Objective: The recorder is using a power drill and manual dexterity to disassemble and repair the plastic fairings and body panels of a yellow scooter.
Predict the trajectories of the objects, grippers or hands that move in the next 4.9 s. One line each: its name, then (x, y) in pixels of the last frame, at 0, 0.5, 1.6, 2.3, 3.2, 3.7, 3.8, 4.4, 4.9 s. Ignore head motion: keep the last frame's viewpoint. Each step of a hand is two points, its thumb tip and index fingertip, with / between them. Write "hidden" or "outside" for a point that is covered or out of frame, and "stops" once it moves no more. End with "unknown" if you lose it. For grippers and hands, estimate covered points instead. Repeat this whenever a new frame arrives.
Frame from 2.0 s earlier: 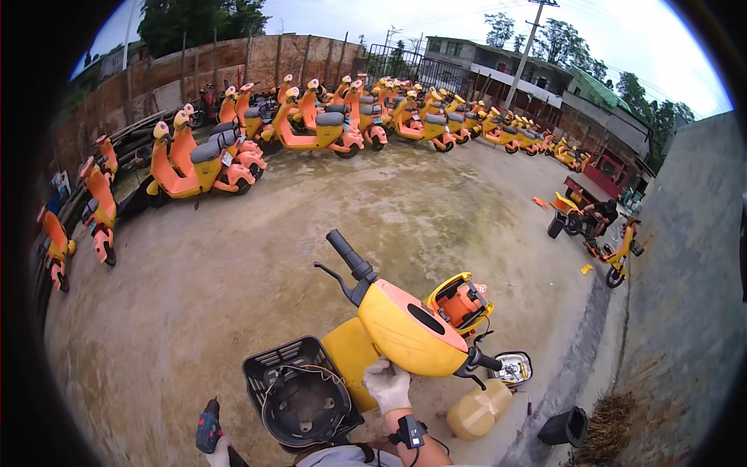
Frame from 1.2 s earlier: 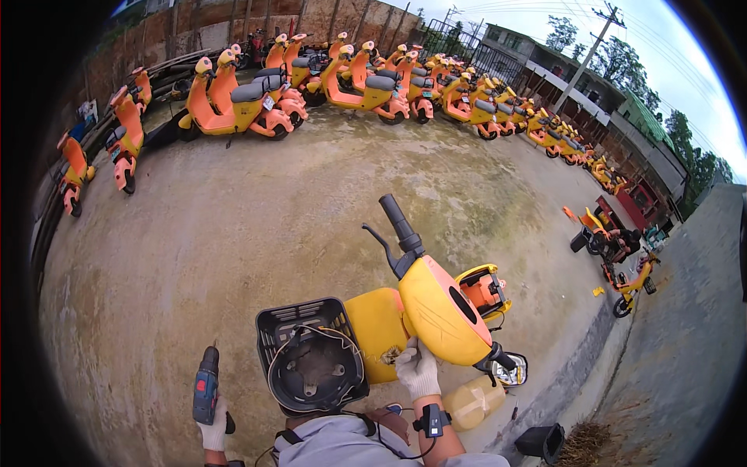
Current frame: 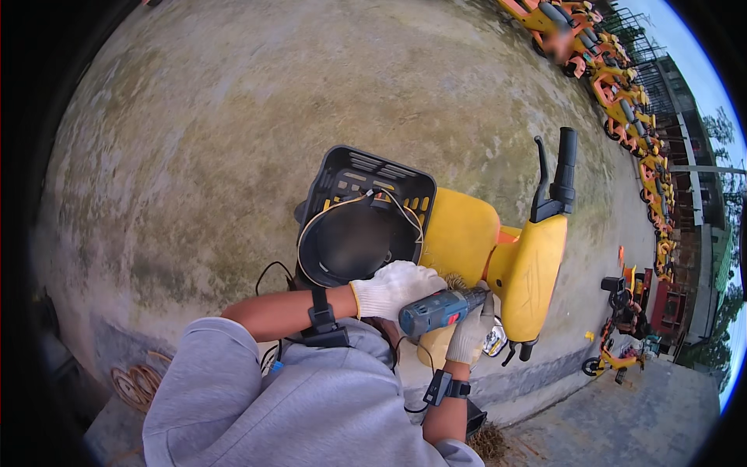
blue cordless power drill: (439, 311) (450, 313) (448, 315) (449, 314) (429, 311) (341, 275) (334, 274) (333, 297) (315, 319)
left hand: (425, 301)/(435, 293) (438, 297)/(445, 292) (435, 298)/(444, 292) (435, 305)/(440, 294) (415, 307)/(431, 295) (329, 295)/(347, 277) (321, 292)/(335, 286) (317, 315)/(320, 303) (306, 347)/(304, 335)
right hand: (480, 296)/(484, 285) (493, 299)/(494, 286) (494, 299)/(494, 285) (493, 298)/(494, 286) (489, 288)/(482, 274) (462, 329)/(464, 318) (456, 345)/(460, 335) (416, 373)/(414, 368) (449, 381)/(443, 374)

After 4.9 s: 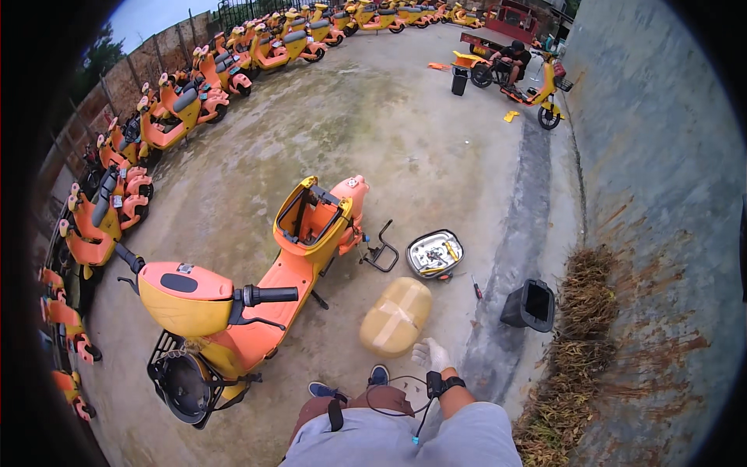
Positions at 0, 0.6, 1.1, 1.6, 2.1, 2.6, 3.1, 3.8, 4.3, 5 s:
blue cordless power drill: (268, 437) (288, 459) outside (290, 466) (270, 457) (283, 462) (273, 453) (275, 443) (275, 434) (292, 403)
yellow handlebar cover: (181, 313) (181, 313) (181, 313) (181, 303) (181, 311) (168, 363) (199, 384) (422, 359) (474, 400) (449, 430)
left hand: (289, 456)/(285, 451) (300, 463)/(295, 458) outside outside (281, 464)/(280, 461) (290, 466)/(290, 464) (283, 464)/(281, 460) (282, 454)/(278, 448) (278, 450)/(273, 441) (283, 417)/(293, 406)
right hand: (428, 337)/(421, 340) (427, 355)/(426, 355) (277, 325)/(279, 286) (238, 316)/(219, 289) (240, 331)/(216, 306) (229, 383)/(200, 359) (240, 399)/(244, 360) (459, 390)/(413, 375) (488, 426)/(462, 413) (456, 437)/(446, 435)

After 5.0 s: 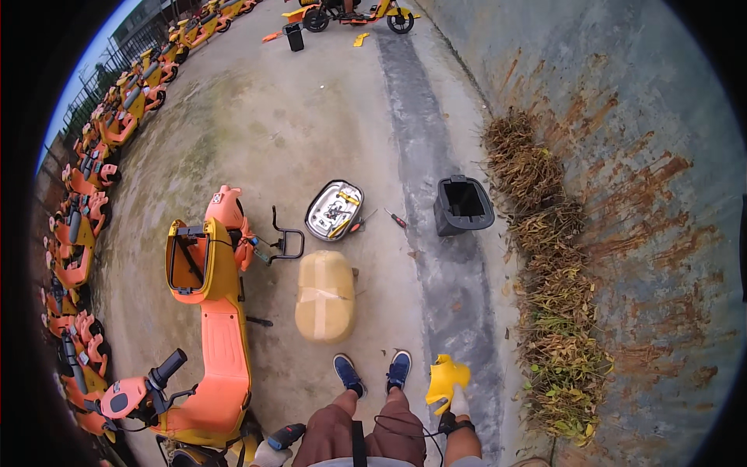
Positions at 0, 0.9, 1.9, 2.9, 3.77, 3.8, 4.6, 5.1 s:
blue cordless power drill: (285, 437) (305, 446) outside outside outside outside outside outside
yellow handlebar cover: (447, 381) (446, 334) (446, 334) hidden hidden hidden hidden hidden
left hand: (286, 455)/(288, 439) (317, 462)/(314, 458) outside outside outside outside outside outside
right hand: (458, 383)/(449, 385) (406, 386)/(403, 384) (309, 351)/(309, 343) (198, 389)/(197, 385) outside outside unknown

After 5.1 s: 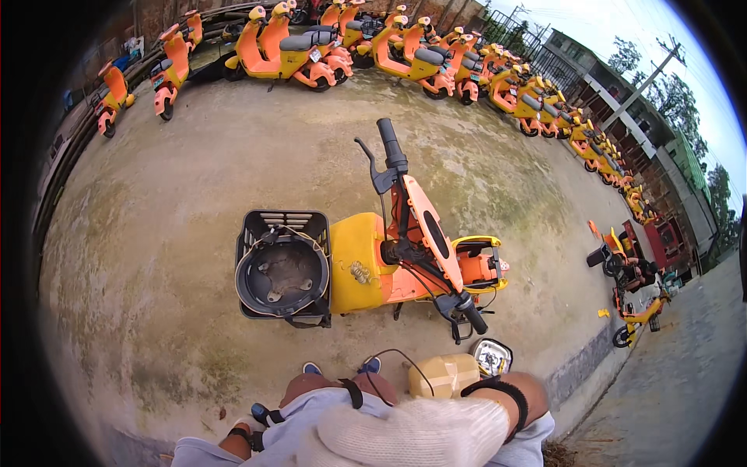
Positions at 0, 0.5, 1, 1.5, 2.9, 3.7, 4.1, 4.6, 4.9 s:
blue cordless power drill: (263, 413) (268, 399) (277, 401) (281, 396) hidden (289, 401) (292, 402) (297, 408) (297, 411)
left hand: (267, 432)/(263, 430) (272, 415)/(270, 413) (283, 417)/(277, 415) (294, 410)/(282, 406) unknown
right hand: outside (423, 319)/(434, 290) (435, 273)/(453, 241) (452, 262)/(447, 255) (444, 267)/(454, 237) (440, 259)/(443, 231) (424, 228)/(432, 199) (429, 238)/(435, 200) (425, 246)/(432, 202)

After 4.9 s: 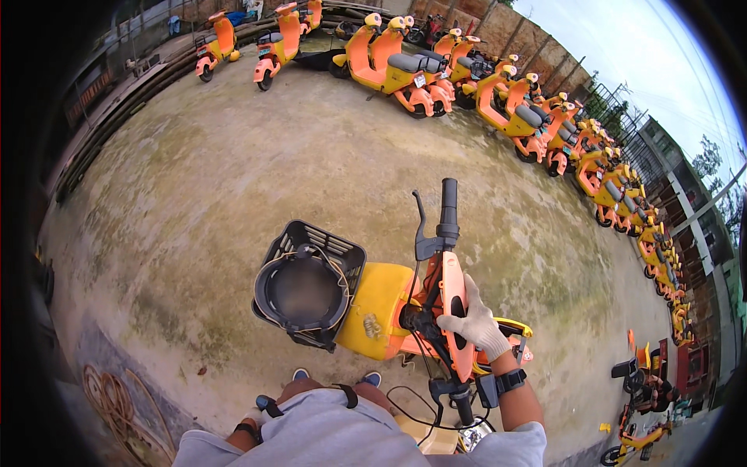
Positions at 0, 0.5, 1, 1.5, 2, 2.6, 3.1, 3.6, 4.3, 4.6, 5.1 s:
blue cordless power drill: (267, 405) (267, 399) (266, 398) (262, 398) (248, 395) (242, 393) (240, 393) (259, 394) (285, 422) (297, 450) (345, 447)
orange dashboard cover with dark oval display: (456, 318) (454, 316) (458, 318) (470, 321) (470, 321) (468, 316) (463, 311) (451, 309) (441, 299) (438, 300) (389, 311)
left hand: (272, 417)/(263, 414) (272, 409)/(262, 406) (270, 410)/(260, 405) (264, 409)/(257, 406) (251, 409)/(245, 406) (245, 405)/(239, 399) (242, 408)/(236, 404) (258, 409)/(255, 404) (287, 439)/(283, 435) (304, 465)/(300, 461) (355, 459)/(347, 455)
right hand: (442, 322)/(470, 277) (454, 325)/(472, 303) (467, 354)/(459, 349) (471, 361)/(463, 363) (466, 365)/(476, 346) (458, 352)/(479, 328) (455, 349)/(475, 329) (441, 354)/(461, 322) (449, 336)/(456, 311) (450, 322)/(437, 312) (437, 330)/(415, 332)

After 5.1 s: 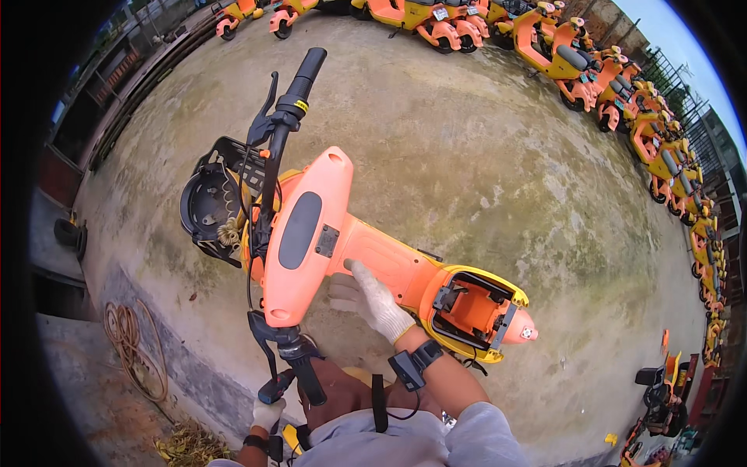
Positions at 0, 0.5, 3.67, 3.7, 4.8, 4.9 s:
blue cordless power drill: (277, 386) (309, 334) hidden hidden (469, 387) (469, 387)
left hand: (281, 403)/(277, 396) (324, 349)/(324, 342) (274, 313)/(260, 291) (280, 307)/(265, 283) (243, 217)/(248, 212) (240, 219)/(245, 213)
right hand: (356, 264)/(343, 265) (348, 324)/(334, 318) (468, 383)/(469, 385) (468, 383)/(469, 385) (425, 418)/(429, 417) (423, 417)/(426, 416)

